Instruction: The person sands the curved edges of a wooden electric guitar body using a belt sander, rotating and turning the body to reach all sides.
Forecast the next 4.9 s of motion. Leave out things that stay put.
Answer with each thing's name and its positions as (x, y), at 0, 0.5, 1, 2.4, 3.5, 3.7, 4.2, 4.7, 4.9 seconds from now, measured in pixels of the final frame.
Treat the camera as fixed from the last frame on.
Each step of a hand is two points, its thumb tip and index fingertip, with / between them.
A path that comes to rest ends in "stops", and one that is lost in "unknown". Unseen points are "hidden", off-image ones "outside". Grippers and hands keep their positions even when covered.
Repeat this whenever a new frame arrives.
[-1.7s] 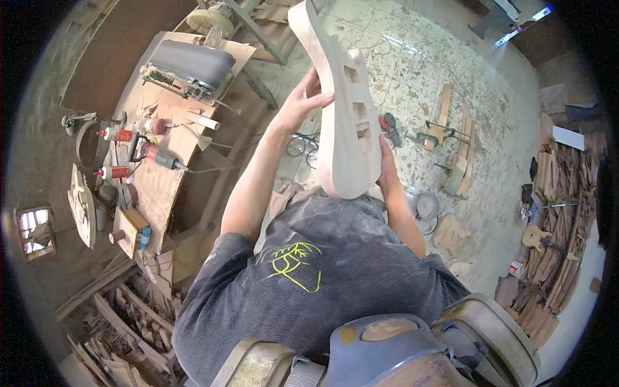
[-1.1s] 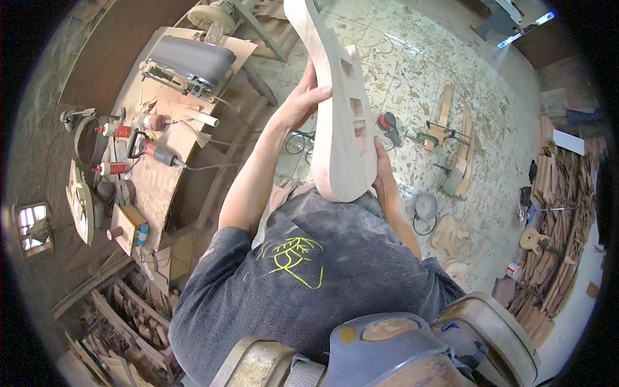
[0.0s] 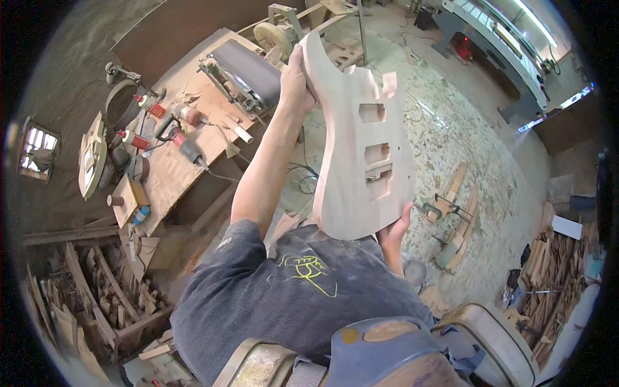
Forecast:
unfinished wooden electric guitar body: (368, 155) (374, 105) (350, 83) (308, 106) (291, 91) (292, 89) (316, 97) (317, 64) (303, 34)
left hand: (295, 43)/(321, 44) (275, 33)/(259, 21) (270, 49)/(279, 44) (251, 76)/(261, 71) (237, 65)/(247, 61) (235, 59)/(245, 55) (253, 79)/(264, 73) (266, 65)/(283, 77) (260, 59)/(283, 73)
right hand: (407, 200)/(393, 186) (427, 165)/(432, 146) (425, 149)/(441, 124) (342, 159)/(370, 140) (331, 139)/(358, 116) (330, 142)/(359, 123) (367, 149)/(397, 121) (345, 11)/outside outside

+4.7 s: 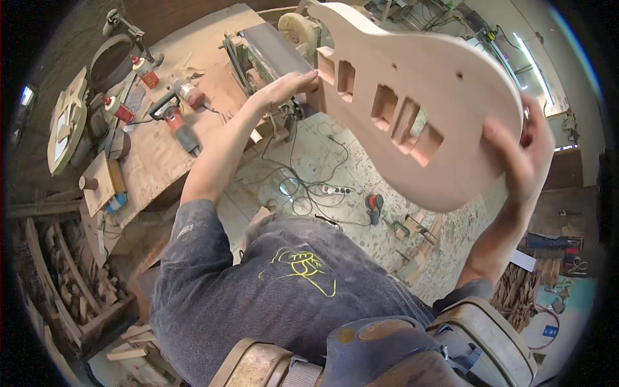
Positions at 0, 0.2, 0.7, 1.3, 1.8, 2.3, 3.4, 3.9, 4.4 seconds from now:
unfinished wooden electric guitar body: (392, 106) (391, 72) (368, 28) (392, 115) (359, 137) (346, 114) (396, 112) (386, 42) (397, 78)
left hand: (313, 72)/(318, 86) (310, 63)/(320, 82) (288, 52)/(312, 75) (299, 67)/(308, 84) (308, 69)/(296, 82) (298, 40)/(285, 50) (305, 66)/(310, 82) (293, 53)/(315, 74) (303, 60)/(315, 79)
right hand: (487, 122)/(496, 90) (483, 27)/(486, 7) outside (472, 148)/(490, 114) (390, 203)/(418, 190) (375, 185)/(407, 173) (479, 131)/(491, 99) outside (481, 45)/(486, 24)

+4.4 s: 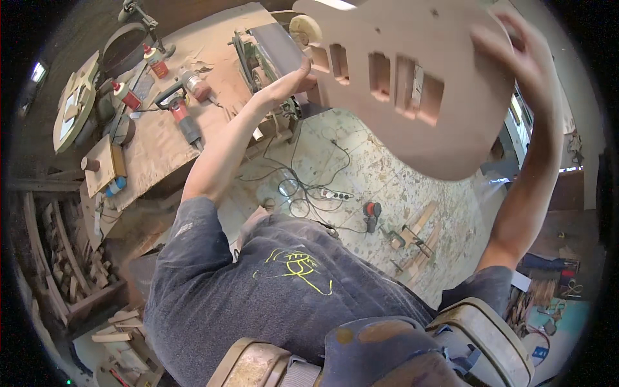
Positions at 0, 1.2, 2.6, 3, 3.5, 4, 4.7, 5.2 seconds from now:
unfinished wooden electric guitar body: (392, 77) (351, 139) (459, 133) (405, 234) (346, 237) (349, 202) (345, 160) (334, 157)
left hand: (303, 60)/(315, 80) (309, 72)/(297, 80) (381, 193)/(382, 169) (342, 228)/(337, 219) (306, 209)/(294, 209) (288, 158)/(305, 158) (290, 127)/(298, 128) (299, 129)/(305, 132)
right hand: (469, 39)/(476, 21) (377, 208)/(407, 196) (506, 86)/(490, 79) (475, 269)/(458, 225) (389, 268)/(396, 252) (385, 244)/(399, 224) (365, 172)/(380, 147) (347, 159)/(362, 139)

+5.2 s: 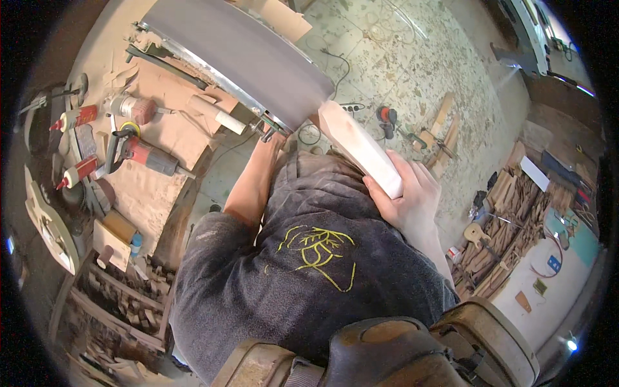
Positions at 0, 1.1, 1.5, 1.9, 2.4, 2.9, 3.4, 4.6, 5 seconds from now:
unfinished wooden electric guitar body: (348, 140) (334, 128) (355, 137) (381, 158) (359, 155) (342, 140) (347, 130) (411, 188) (472, 214)
left hand: (287, 86)/(296, 83) (312, 89)/(320, 86) (305, 88)/(313, 83) (299, 97)/(312, 89) (284, 98)/(295, 92) (294, 96)/(302, 90) (306, 108)/(314, 107) (439, 97)/(438, 94) (556, 198)/(554, 163)
right hand: (371, 180)/(390, 150) (341, 143)/(353, 125) (371, 172)/(390, 144) (414, 219)/(439, 187) (381, 208)/(402, 179) (350, 165)/(365, 141) (341, 140)/(357, 125) (372, 241)/(407, 228) (397, 238)/(437, 240)

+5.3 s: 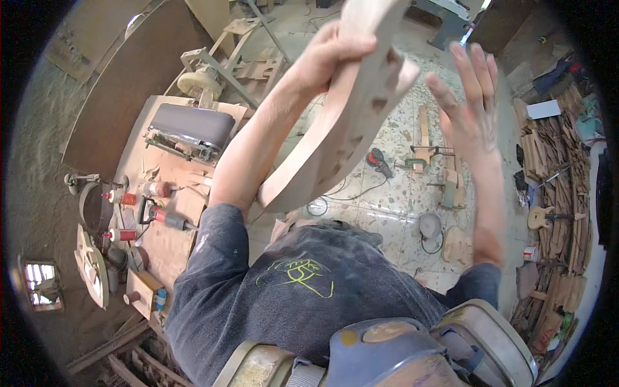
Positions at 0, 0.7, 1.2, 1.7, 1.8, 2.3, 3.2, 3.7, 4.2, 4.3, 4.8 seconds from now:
unfinished wooden electric guitar body: (339, 116) (362, 164) (383, 93) (268, 124) (244, 86) (226, 91) (227, 102) (235, 101) (226, 92) (222, 89) (201, 81)
left hand: (371, 45)/(386, 38) (375, 135)/(399, 95) (283, 114)/(301, 102) (126, 72)/(170, 54) (99, 77)/(135, 50) (141, 72)/(163, 58) (141, 66)/(166, 63) (144, 82)/(168, 64) (147, 91)/(168, 75) (149, 93)/(169, 78) (159, 102)/(177, 92)
right hand: (443, 88)/(424, 69) (391, 83)/(389, 71) outside (362, 120)/(359, 108) (334, 145)/(338, 129) (295, 162)/(303, 138) (272, 166)/(283, 151) (304, 172)/(303, 151) (310, 157)/(318, 126) (306, 150)/(314, 118) (262, 98)/(292, 77)

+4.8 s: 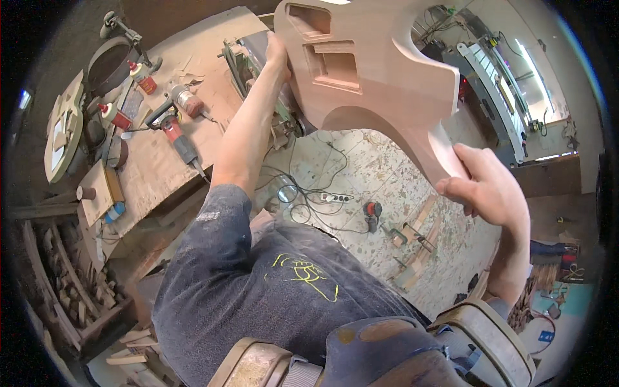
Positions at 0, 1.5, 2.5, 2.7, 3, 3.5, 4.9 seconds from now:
unfinished wooden electric guitar body: (363, 70) (346, 95) (372, 82) (372, 65) (361, 56) (361, 45) (380, 63)
left hand: (277, 27)/(298, 33) outside/(327, 4) (280, 12)/(305, 18) (275, 18)/(298, 25) outside outside/(309, 2) (327, 44)/(328, 65)
right hand: (440, 187)/(455, 183) (328, 181)/(341, 174) (417, 206)/(432, 188) (435, 190)/(445, 174) (456, 155)/(462, 155) (471, 106)/(472, 106) outside

